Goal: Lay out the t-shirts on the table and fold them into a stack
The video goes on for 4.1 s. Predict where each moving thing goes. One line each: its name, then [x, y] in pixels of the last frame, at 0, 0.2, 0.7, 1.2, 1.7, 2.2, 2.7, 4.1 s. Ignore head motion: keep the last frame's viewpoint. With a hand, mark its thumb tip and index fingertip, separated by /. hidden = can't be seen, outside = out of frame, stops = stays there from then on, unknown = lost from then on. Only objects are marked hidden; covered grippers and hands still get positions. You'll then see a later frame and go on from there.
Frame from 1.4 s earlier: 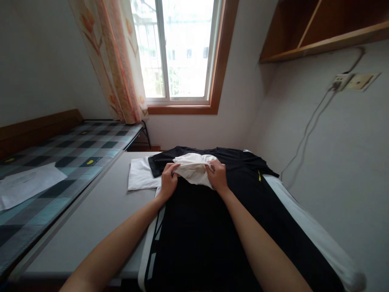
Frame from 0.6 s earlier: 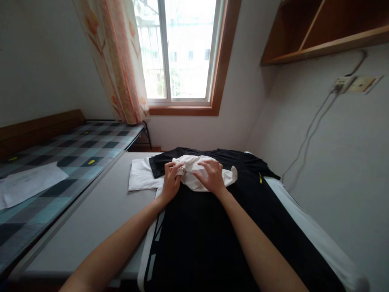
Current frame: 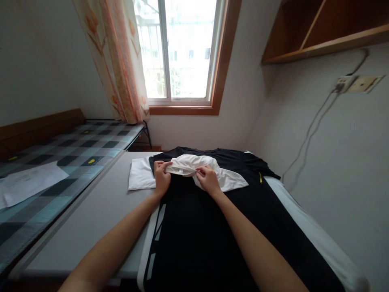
cream white t-shirt: [196, 168] [194, 166] [197, 177] [199, 188] [203, 182] [233, 169] [237, 185] outside
left hand: [166, 172]/[173, 162] [167, 166]/[168, 159] [181, 169]/[175, 156] [190, 187]/[202, 184] [192, 184]/[196, 166] [202, 175]/[197, 177] [192, 168]/[186, 162] [94, 111]/[135, 107]
right hand: [197, 172]/[195, 170] [200, 166]/[200, 167] [180, 200]/[177, 195] [202, 172]/[193, 164] [218, 162]/[214, 160] [279, 149]/[278, 147] [273, 173]/[278, 172] outside

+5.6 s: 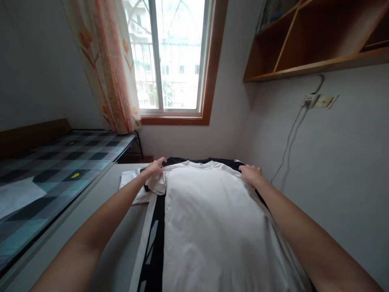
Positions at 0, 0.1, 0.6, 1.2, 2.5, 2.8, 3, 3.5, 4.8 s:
cream white t-shirt: [214, 219] [212, 219] [206, 212] [204, 207] [199, 203] [204, 203] [207, 203] [211, 205] [211, 207]
left hand: [164, 172]/[166, 164] [164, 173]/[166, 167] [179, 168]/[176, 167] [183, 159]/[181, 159] [164, 158]/[160, 158] [159, 169]/[157, 163] [162, 167]/[162, 160] [175, 174]/[175, 172] [174, 173]/[174, 171]
right hand: [241, 175]/[239, 172] [238, 172]/[235, 172] [218, 166]/[219, 164] [218, 160]/[218, 162] [207, 162]/[207, 159] [225, 162]/[227, 163] [233, 176]/[240, 176] [242, 158]/[244, 159] [233, 165]/[237, 161]

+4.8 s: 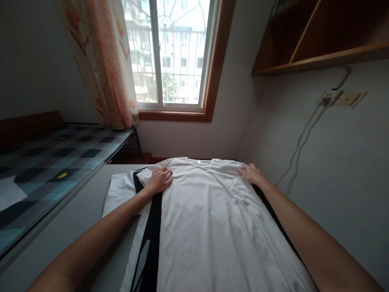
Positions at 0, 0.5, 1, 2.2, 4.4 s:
cream white t-shirt: [213, 217] [212, 218] [212, 218] [216, 245] [220, 242]
left hand: [172, 177]/[172, 174] [172, 177]/[172, 175] [171, 176]/[171, 175] [165, 249]/[162, 228] outside

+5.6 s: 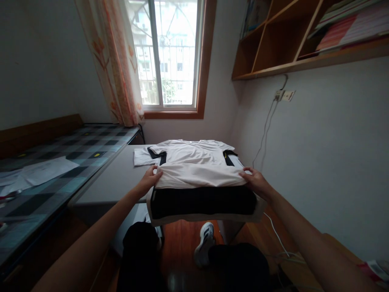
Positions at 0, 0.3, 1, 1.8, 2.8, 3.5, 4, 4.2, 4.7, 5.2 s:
cream white t-shirt: [197, 163] [198, 174] [197, 175] [199, 174] [197, 174] [198, 174] [196, 173] [197, 174] [196, 175] [180, 175]
black t-shirt with yellow mark: [201, 200] [201, 200] [201, 200] [201, 200] [201, 200] [201, 200] [201, 200] [160, 170] [160, 172] [144, 169]
large bright white t-shirt: [143, 157] [143, 157] [143, 157] [143, 157] [143, 157] [143, 157] [143, 157] [140, 153] [141, 154] [137, 181]
left hand: [164, 171]/[161, 170] [162, 199]/[160, 180] [166, 178]/[163, 172] [168, 192]/[169, 179] [172, 170]/[172, 164] [160, 160]/[162, 152] [149, 161]/[157, 152] [154, 156]/[162, 151] [156, 156]/[161, 154] [142, 155]/[146, 153]
right hand: [239, 172]/[240, 170] [251, 208]/[247, 195] [231, 186]/[236, 186] [244, 192]/[239, 181] [218, 168]/[217, 165] [220, 162]/[223, 159] [221, 162]/[223, 159] [221, 162]/[223, 159] [220, 162]/[223, 159] [203, 160]/[208, 157]

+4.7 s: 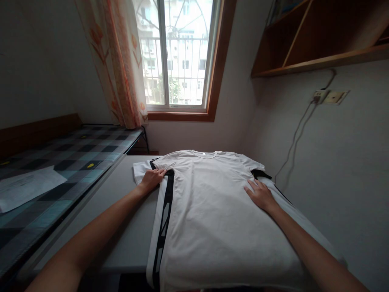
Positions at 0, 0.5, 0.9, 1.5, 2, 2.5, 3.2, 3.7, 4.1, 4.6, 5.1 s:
cream white t-shirt: [214, 204] [193, 203] [178, 203] [177, 204] [187, 201] [185, 203] [185, 203] [182, 202] [177, 205] [165, 203] [165, 203]
black t-shirt with yellow mark: [167, 207] [144, 204] [128, 200] [134, 185] [134, 185] [133, 185] [234, 202] [232, 201] [223, 219] [201, 235] [204, 235]
large bright white t-shirt: [141, 172] [133, 214] [244, 169] [241, 191] [241, 191] [242, 166] [245, 204] [245, 206] [237, 225] [213, 254] [214, 253]
left hand: [161, 175]/[167, 172] [142, 172]/[148, 169] [130, 174]/[136, 168] [165, 173]/[165, 167] [162, 178]/[159, 169] [134, 188]/[126, 185] [134, 200]/[137, 191] [129, 200]/[140, 190] [129, 183]/[136, 181] [127, 174]/[126, 169] [102, 201]/[96, 198]
right hand: [245, 187]/[248, 181] [224, 183]/[228, 177] [208, 180]/[213, 175] [185, 172]/[188, 165] [217, 165]/[220, 161] [219, 166]/[220, 163] [226, 169]/[225, 165] [228, 168]/[227, 167] [232, 180]/[231, 179] [230, 206]/[233, 206] [213, 165]/[219, 164]

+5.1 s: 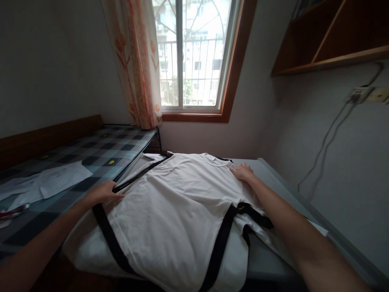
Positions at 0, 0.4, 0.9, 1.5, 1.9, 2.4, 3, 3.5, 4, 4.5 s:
cream white t-shirt: [181, 203] [185, 202] [202, 195] [206, 195] [196, 193] [195, 196] [199, 180] [200, 173] [202, 172] [206, 172]
black t-shirt with yellow mark: [222, 239] [222, 239] [206, 242] [203, 237] [195, 236] [195, 238] [193, 211] [193, 197] [194, 195] [199, 193]
large bright white t-shirt: [234, 260] [234, 256] [215, 259] [204, 257] [194, 254] [195, 255] [187, 228] [187, 213] [188, 208] [190, 206]
black t-shirt: hidden hidden [243, 272] [226, 271] [221, 272] [224, 271] [212, 241] [212, 223] [213, 217] [212, 213]
left hand: [125, 196]/[119, 193] [123, 187]/[124, 183] [156, 157]/[158, 158] [167, 169]/[169, 165] [148, 184]/[144, 175] [148, 182]/[145, 174] [161, 167]/[158, 160] [165, 160]/[162, 157] [163, 163]/[164, 160] [166, 177]/[166, 172]
right hand: [230, 168]/[236, 167] [240, 169]/[240, 169] [279, 195]/[280, 198] [274, 194]/[279, 186] [245, 175]/[254, 173] [244, 172]/[247, 168] [247, 163]/[247, 160] [246, 159]/[251, 157] [252, 165]/[255, 161] [258, 176]/[262, 172]

